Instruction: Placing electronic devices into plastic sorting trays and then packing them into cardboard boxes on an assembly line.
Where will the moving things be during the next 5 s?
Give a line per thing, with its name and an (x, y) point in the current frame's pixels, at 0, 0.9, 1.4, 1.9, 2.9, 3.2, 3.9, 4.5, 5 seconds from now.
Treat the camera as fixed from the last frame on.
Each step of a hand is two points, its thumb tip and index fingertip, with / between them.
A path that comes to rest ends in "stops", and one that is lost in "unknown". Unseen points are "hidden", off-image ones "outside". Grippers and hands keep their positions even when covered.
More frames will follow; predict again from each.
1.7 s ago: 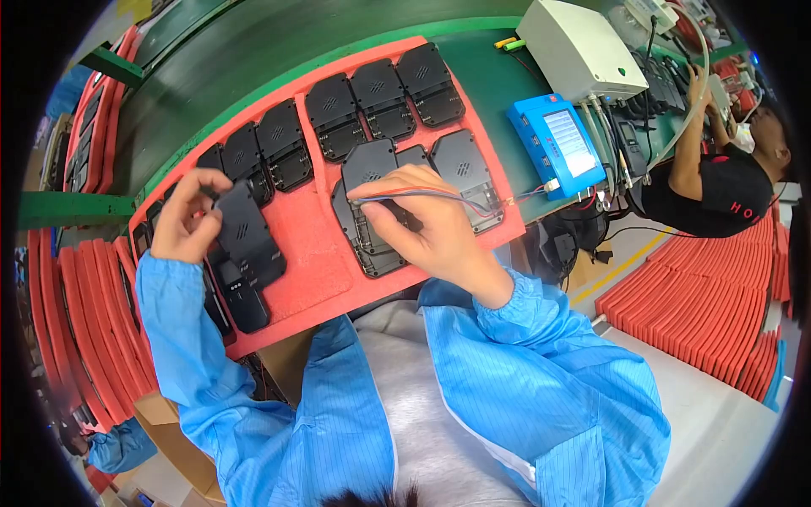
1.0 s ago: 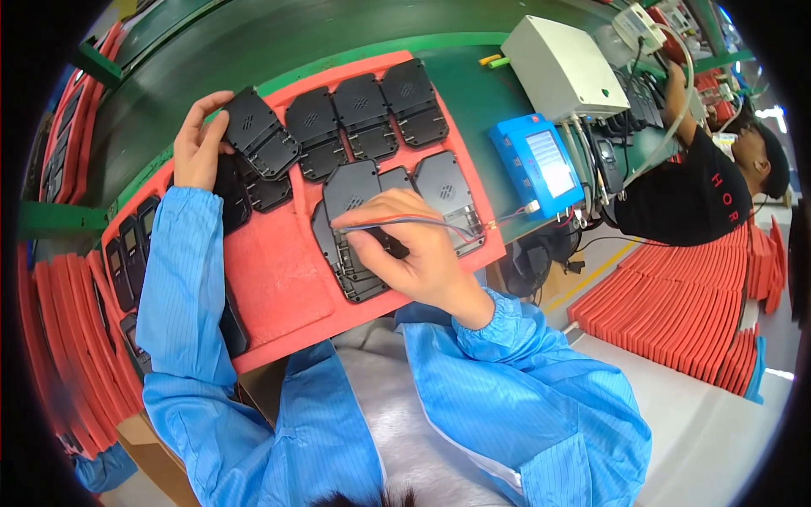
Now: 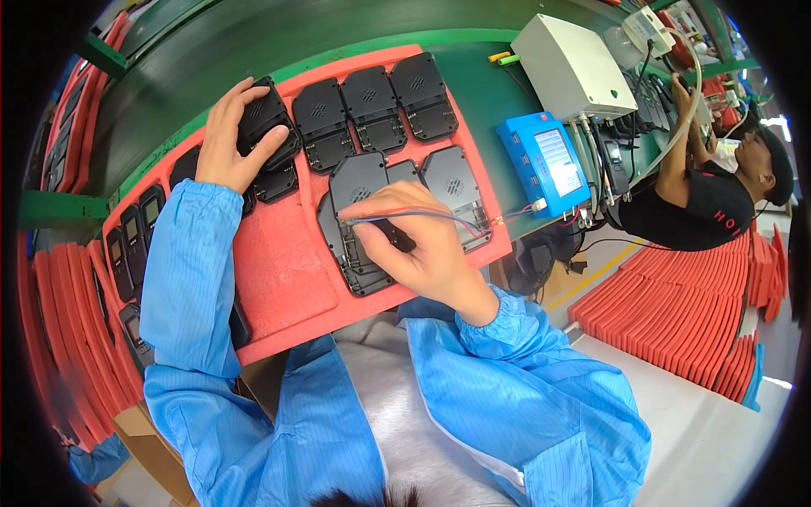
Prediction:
test probe with colored wires: (357, 219) (359, 219) (359, 218) (367, 214) (386, 205) (383, 200) (374, 208) (363, 213) (360, 214)
black handheld device: (267, 125) (269, 126) (268, 126) (269, 126) (367, 213) (367, 213) (368, 216) (366, 214) hidden
left hand: (279, 129)/(263, 89) (291, 174)/(272, 91) (291, 170)/(266, 84) (285, 167)/(266, 80) (378, 285)/(368, 161) (382, 281)/(371, 161) (380, 284)/(374, 165) (375, 285)/(375, 173) unknown

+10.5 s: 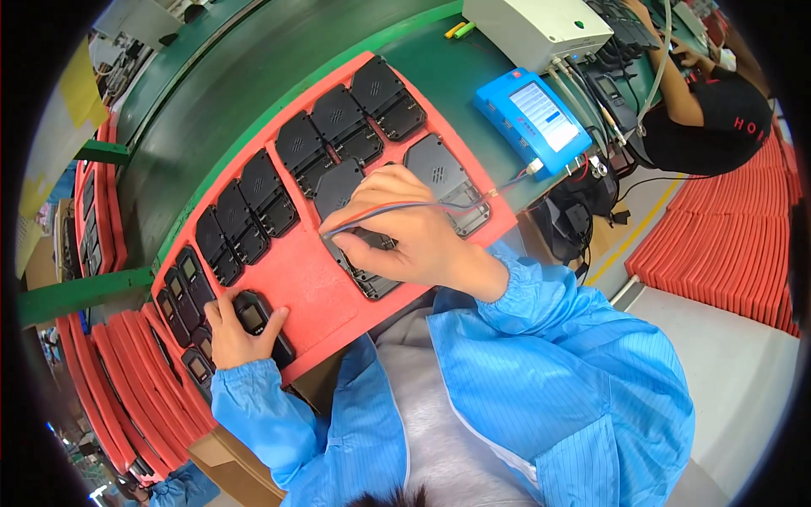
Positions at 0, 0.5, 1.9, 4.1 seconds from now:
test probe with colored wires: (337, 231) (338, 226) (370, 195) (359, 208)
black handheld device: (264, 327) (251, 332) (372, 210) hidden
left hand: (276, 313)/(235, 292) (227, 315)/(218, 278) (394, 275)/(350, 157) unknown
right hand: (348, 242)/(338, 228) (351, 232)/(337, 220) (374, 206)/(356, 182) (371, 214)/(355, 200)

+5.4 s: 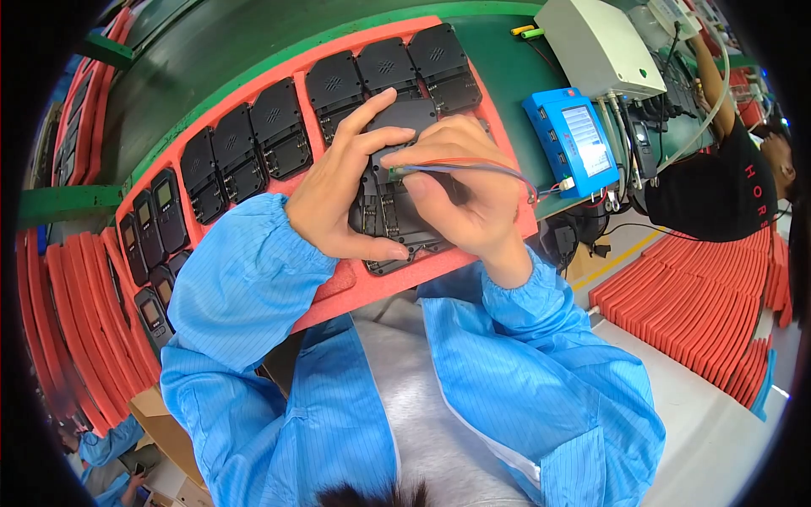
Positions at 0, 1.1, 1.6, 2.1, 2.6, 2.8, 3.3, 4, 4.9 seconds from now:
test probe with colored wires: (402, 170) (403, 169) (403, 172) (403, 170) (466, 174) (434, 185) (437, 168) (486, 174) (477, 176)
black handheld device: hidden hidden hidden hidden (377, 198) (344, 214) (235, 274) (264, 258) (263, 267)
black handheld device: hidden hidden hidden hidden (413, 169) (385, 176) (254, 257) (319, 233) (315, 237)
black handheld device: hidden hidden hidden hidden hidden hidden (226, 281) (229, 276) (238, 270)
right hand: (411, 180)/(399, 160) (414, 181)/(399, 159) (414, 184)/(400, 160) (413, 180)/(400, 160) (480, 159)/(437, 162) (458, 169)/(411, 177) (459, 155)/(401, 117) (503, 166)/(472, 167) (494, 166)/(464, 173)

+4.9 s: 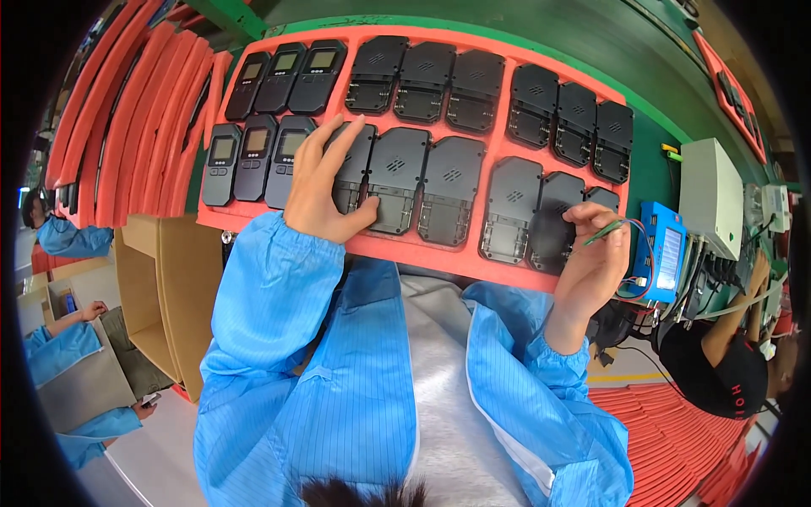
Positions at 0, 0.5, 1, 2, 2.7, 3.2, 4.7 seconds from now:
test probe with colored wires: (604, 231) (604, 231) (601, 234) (594, 227) (586, 228) (634, 223) (554, 188)
black handheld device: (288, 161) (288, 161) (288, 161) (302, 141) (274, 162) (574, 192) (559, 195)
left hand: (370, 198)/(360, 120) (334, 140)/(335, 108) (366, 144)/(385, 126) (318, 129)/(308, 112) (272, 153)/(268, 115) (564, 173)/(569, 127) (504, 240)/(568, 159)
right hand: (620, 232)/(596, 223) (618, 235)/(596, 225) (612, 234)/(594, 228) (608, 225)/(585, 218) (602, 229)/(581, 217) (644, 234)/(637, 209) (555, 202)/(558, 180)

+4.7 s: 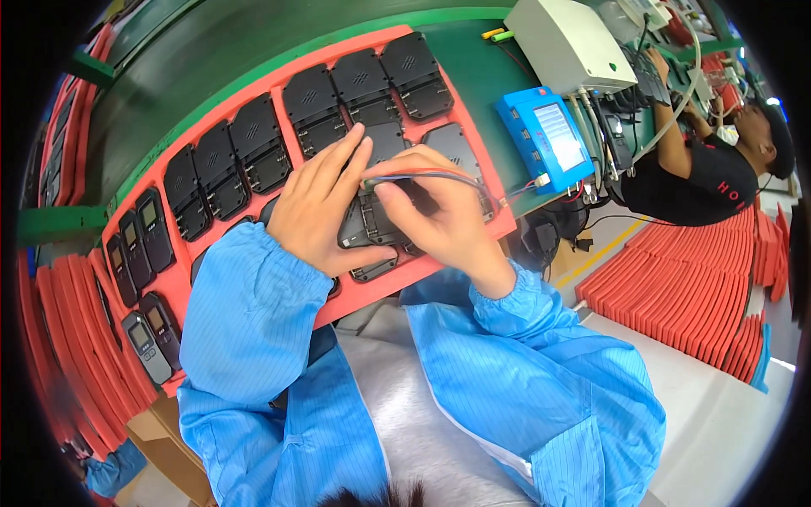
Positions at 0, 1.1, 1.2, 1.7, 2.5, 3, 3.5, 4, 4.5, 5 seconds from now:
test probe with colored wires: (376, 181) (379, 182) (379, 182) (379, 183) (378, 185) (378, 184) (378, 183) (426, 159) (418, 168) (416, 171)
black handheld device: (380, 188) (382, 187) (382, 187) (383, 187) (385, 187) (385, 187) (386, 185) (365, 198) (178, 305) (195, 318)
left hand: (381, 250)/(375, 141) (382, 255)/(369, 137) (383, 256)/(368, 135) (386, 255)/(368, 134) (382, 253)/(367, 142) (381, 252)/(367, 142) (384, 254)/(366, 143) (374, 257)/(355, 157) (203, 345)/(167, 294) (209, 341)/(186, 307)

